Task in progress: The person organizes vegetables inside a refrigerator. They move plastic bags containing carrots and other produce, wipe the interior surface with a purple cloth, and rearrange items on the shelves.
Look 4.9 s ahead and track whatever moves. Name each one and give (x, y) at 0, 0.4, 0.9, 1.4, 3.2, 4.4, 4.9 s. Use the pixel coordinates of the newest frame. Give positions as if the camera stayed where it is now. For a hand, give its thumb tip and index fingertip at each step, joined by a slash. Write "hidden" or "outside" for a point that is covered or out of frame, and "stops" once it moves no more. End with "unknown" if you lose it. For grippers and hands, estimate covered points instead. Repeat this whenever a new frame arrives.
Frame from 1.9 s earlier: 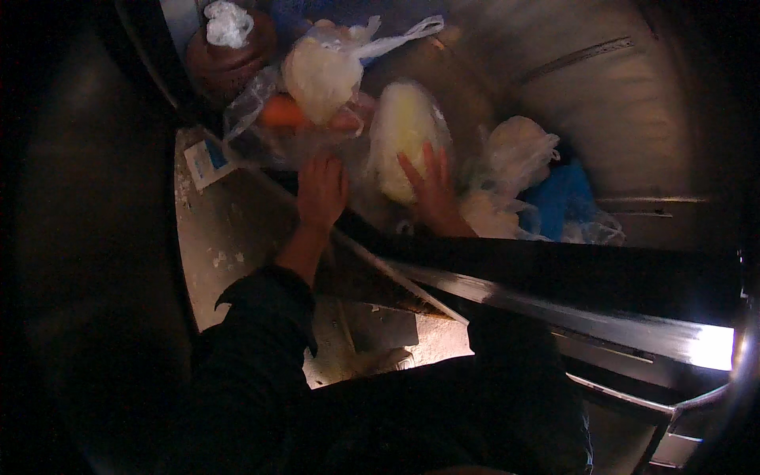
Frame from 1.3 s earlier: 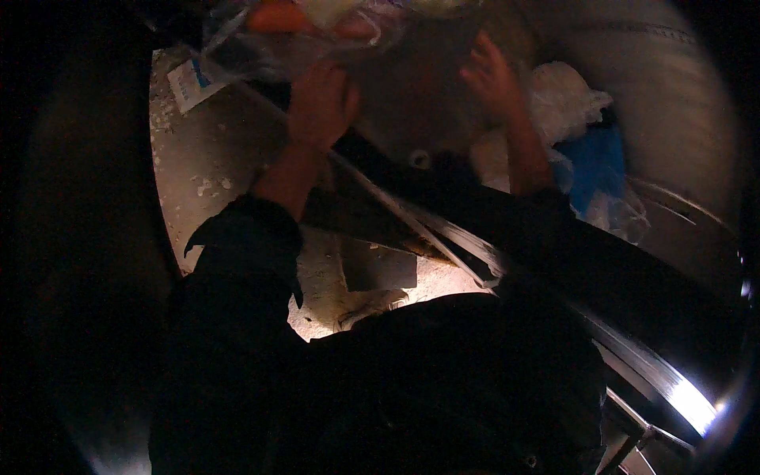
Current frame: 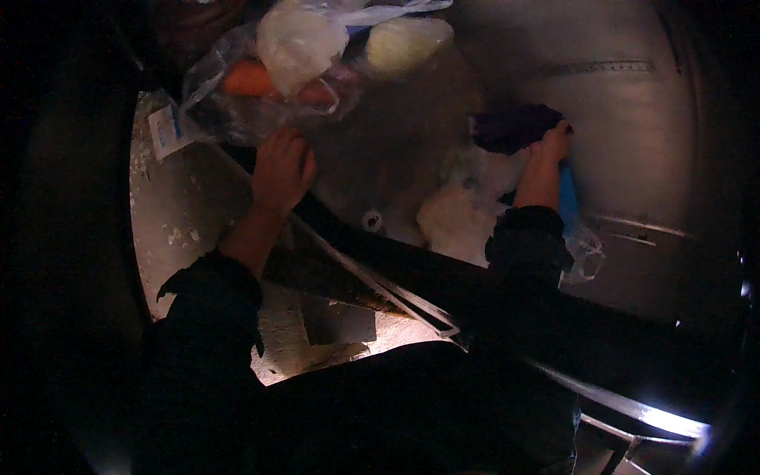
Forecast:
purple cloth: (517, 128) (456, 97) (408, 128) (437, 133) (470, 134) (344, 143) (357, 154)
left hand: (309, 153)/(304, 142) (314, 158)/(308, 148) (310, 155)/(305, 140) (311, 157)/(305, 145) (306, 152)/(295, 130) (307, 158)/(299, 134) (312, 149)/(299, 119)
right hand: (554, 115)/(561, 123) (463, 96)/(478, 94) (398, 151)/(407, 134) (435, 123)/(455, 120) (481, 119)/(485, 110) (364, 139)/(367, 109) (367, 166)/(376, 138)

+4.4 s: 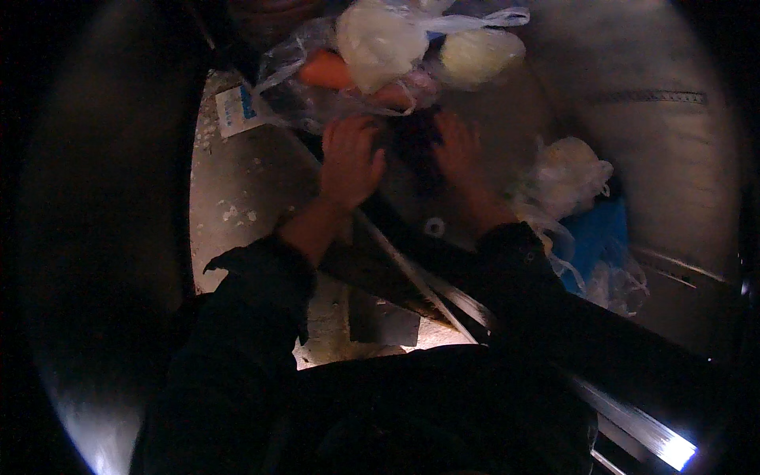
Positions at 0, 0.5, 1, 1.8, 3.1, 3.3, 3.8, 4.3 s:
purple cloth: (418, 145) (430, 157) (472, 217) (472, 217) (472, 217) (472, 217) (472, 217) hidden
knotted bag of pale produce: (380, 44) (380, 44) (380, 44) (424, 107) (450, 57) (405, 28) (364, 49) (364, 52)
clear plastic carrot bag: (332, 93) (332, 93) (352, 80) (369, 152) (413, 163) stops
orange carrot: (337, 74) (337, 74) (352, 75) (378, 145) (417, 146) stops
left hand: (381, 154)/(376, 129) (386, 146)/(377, 115) (355, 123)/(352, 111) (467, 168)/(452, 156) (435, 28)/(430, 20) (382, 1)/outside (364, 35)/(365, 16) (458, 118)/(448, 69)
right hand: (435, 145)/(441, 116) (436, 172)/(447, 145) (463, 243)/(470, 224) (391, 256)/(393, 241) (610, 415)/(635, 416) (607, 433)/(627, 420) (598, 395)/(610, 388) (603, 339)/(627, 336)

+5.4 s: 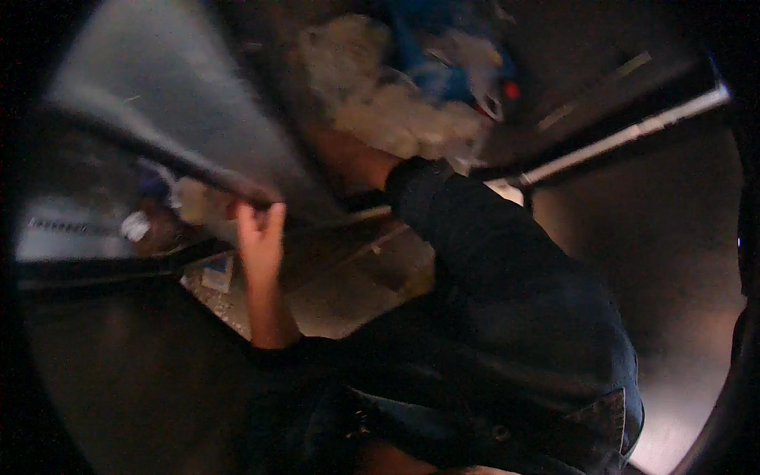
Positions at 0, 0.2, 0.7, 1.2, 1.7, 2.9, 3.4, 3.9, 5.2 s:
purple cloth: hidden hidden (365, 111) hidden hidden (223, 242) (60, 215) (213, 176) (319, 180)
left hand: (269, 208)/(255, 187) (281, 208)/(250, 181) (236, 198)/(208, 173) (225, 195)/(196, 172) (210, 186)/(183, 169) (172, 197)/(152, 184) (176, 195)/(156, 181) (169, 191)/(151, 178) (197, 178)/(185, 164)
right hand: (324, 152)/(321, 139) (325, 162)/(323, 149) (413, 73)/(378, 64) unknown

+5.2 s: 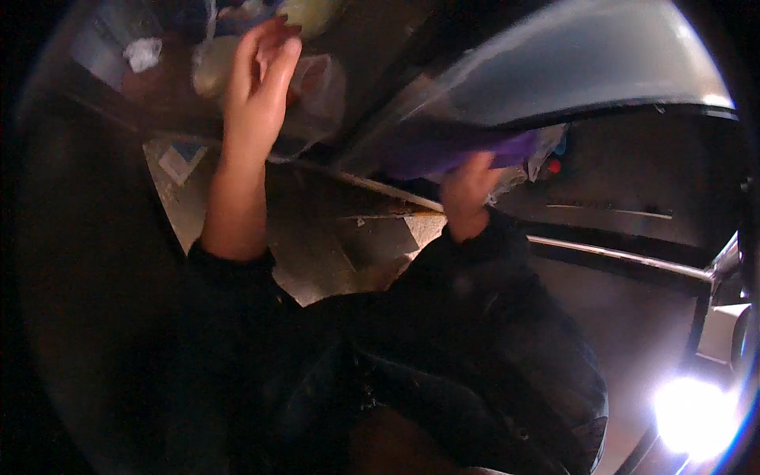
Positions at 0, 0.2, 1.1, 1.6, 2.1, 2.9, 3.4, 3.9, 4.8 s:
purple cloth: (457, 152) (409, 170) (402, 186) (355, 127) (615, 258) (670, 102) (527, 145) (580, 110) (374, 240)
clear plastic carrot bag: (312, 104) (312, 104) (312, 104) (312, 104) (312, 104) (312, 104) (312, 104) (312, 104) (289, 116)
left hand: (290, 43)/(281, 19) (306, 67)/(297, 36) (338, 155)/(332, 168) (378, 177)/(364, 162) (387, 161)/(358, 88) (477, 100)/(487, 6) (228, 44)/(242, 34) (206, 45)/(216, 45) (264, 122)/(256, 105)
right hand: (463, 145)/(480, 123) (417, 165)/(427, 143) (476, 182)/(410, 145) (439, 182)/(373, 191) (636, 291)/(703, 241) unknown

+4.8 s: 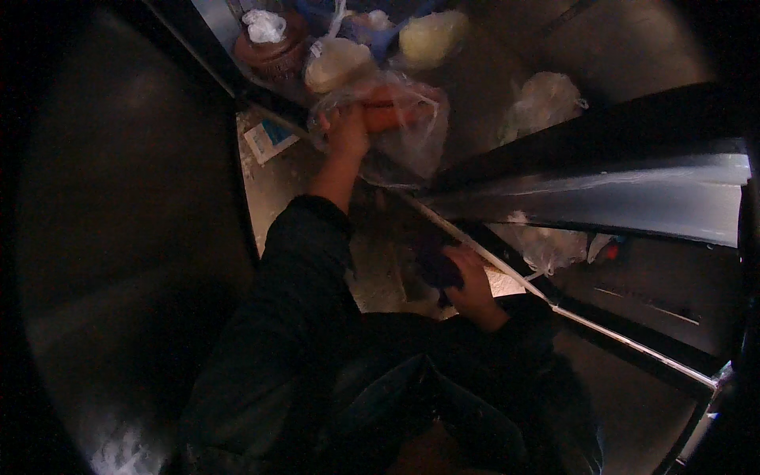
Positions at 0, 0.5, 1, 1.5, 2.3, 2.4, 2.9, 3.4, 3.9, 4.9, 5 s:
purple cloth: (437, 267) (427, 267) (427, 265) (412, 267) hidden hidden hidden hidden hidden hidden hidden
clear plastic carrot bag: (392, 128) (402, 132) (402, 132) (402, 132) (399, 129) (398, 129) (395, 125) (384, 138) (370, 149) (371, 174) (371, 174)
orange carrot: (378, 118) (368, 91) (308, 38) (383, 121) (413, 258) (416, 259) (421, 255) (416, 252) (417, 250) (439, 100) (438, 100)
orange carrot: (386, 95) (386, 95) (386, 95) (386, 95) (386, 95) (386, 95) (393, 95) (383, 115) (369, 132) (341, 179) (333, 167)
left hand: (365, 126)/(362, 107) (327, 88)/(346, 100) (240, 90)/(290, 92) (343, 122)/(337, 127) (369, 152)/(358, 148) (392, 127)/(382, 123) (372, 107)/(362, 106) (373, 92)/(389, 103) (360, 112)/(359, 117) (250, 178)/(308, 154) (250, 177)/(307, 148)
right hand: (446, 288)/(446, 249) (443, 263)/(447, 229) (438, 259)/(440, 221) (410, 254)/(391, 224) (405, 283)/(402, 248) (409, 285)/(409, 255) (416, 282)/(414, 258) (414, 269)/(411, 253) (416, 259)/(407, 247) (416, 87)/(444, 88) (417, 88)/(445, 89)

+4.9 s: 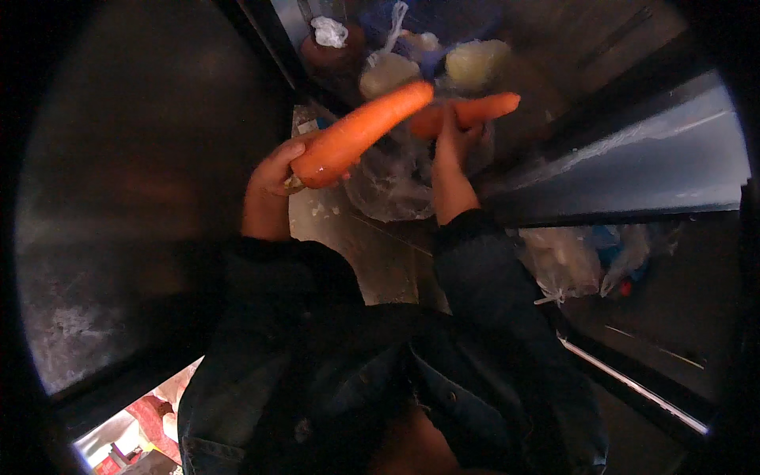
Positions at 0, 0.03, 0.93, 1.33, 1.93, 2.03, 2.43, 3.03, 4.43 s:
purple cloth: hidden hidden hidden hidden (444, 168) (446, 171) hidden hidden (437, 152)
clear plastic carrot bag: (401, 176) (402, 175) (412, 190) (448, 146) (420, 165) (424, 162) (417, 227) (428, 248) (320, 103)
orange carrot: (465, 114) (465, 114) (414, 120) (397, 141) (330, 117) (338, 121) (361, 76) (446, 124) (429, 107)
orange carrot: (360, 134) (356, 125) (343, 97) (367, 103) (283, 100) (294, 100) (371, 92) (432, 99) (412, 94)
left hand: (296, 144)/(347, 138) (297, 143)/(346, 133) (325, 117)/(367, 98) (336, 126)/(369, 121) (259, 120)/(310, 94) (267, 117)/(318, 95) (373, 104)/(378, 99) (439, 129)/(454, 106) (269, 105)/(281, 94)
right hand: (448, 101)/(474, 106) (448, 101)/(475, 107) (418, 103)/(409, 103) (396, 100)/(400, 105) (396, 175)/(416, 161) (404, 183)/(416, 172) (431, 245)/(430, 247) (450, 272)/(447, 272) (411, 165)/(436, 147)

